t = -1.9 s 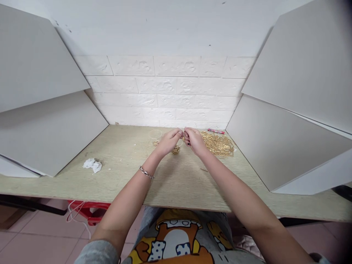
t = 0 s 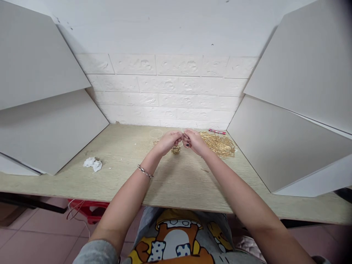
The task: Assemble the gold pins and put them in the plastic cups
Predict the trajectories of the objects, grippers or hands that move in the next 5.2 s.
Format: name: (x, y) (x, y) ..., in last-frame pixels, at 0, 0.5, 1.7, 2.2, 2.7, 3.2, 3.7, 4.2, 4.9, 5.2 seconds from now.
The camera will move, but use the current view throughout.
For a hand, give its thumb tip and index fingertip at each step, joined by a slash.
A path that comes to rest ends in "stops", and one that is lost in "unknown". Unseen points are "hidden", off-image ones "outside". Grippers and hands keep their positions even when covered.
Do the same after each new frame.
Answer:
left hand: (183, 135)/(179, 141) (182, 136)/(180, 142) (184, 133)/(186, 138) (183, 135)/(183, 141) stops

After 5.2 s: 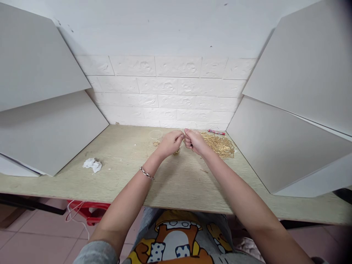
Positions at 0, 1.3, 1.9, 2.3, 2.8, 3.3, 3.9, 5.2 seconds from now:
left hand: (183, 137)/(182, 143) (184, 135)/(186, 141) (184, 136)/(184, 142) (184, 137)/(183, 144) (183, 137)/(184, 144) (184, 137)/(186, 145) (184, 136)/(186, 143) (157, 136)/(157, 137)

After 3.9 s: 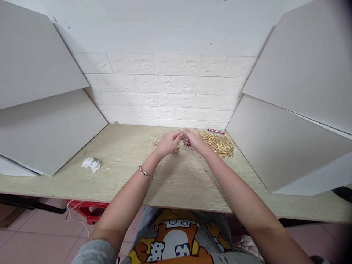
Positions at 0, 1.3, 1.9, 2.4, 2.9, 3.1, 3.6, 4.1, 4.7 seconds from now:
thin gold pin assembly: (183, 134) (183, 135) (182, 136) (181, 136) (180, 137) (180, 137) (179, 138) stops
left hand: (183, 135)/(185, 142) (156, 135)/(156, 136) (151, 136)/(153, 133) (154, 139)/(158, 132) (154, 145)/(157, 144) (152, 146)/(155, 146) (158, 145)/(152, 147) (156, 141)/(153, 144) (157, 133)/(156, 138)
right hand: (182, 127)/(186, 138) (182, 130)/(183, 134) (181, 132)/(182, 135) (180, 132)/(182, 136) (179, 134)/(181, 138) (179, 134)/(180, 138) (178, 135)/(179, 140) stops

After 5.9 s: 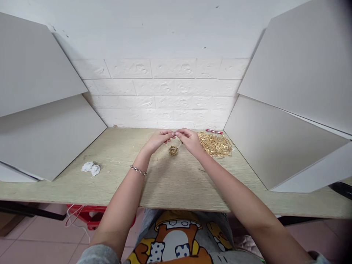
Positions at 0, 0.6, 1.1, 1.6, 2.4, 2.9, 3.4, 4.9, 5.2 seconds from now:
right hand: (177, 134)/(175, 134) (180, 130)/(180, 138) (180, 128)/(183, 140) (182, 128)/(184, 138) (182, 128)/(185, 137) (182, 128)/(185, 137) stops

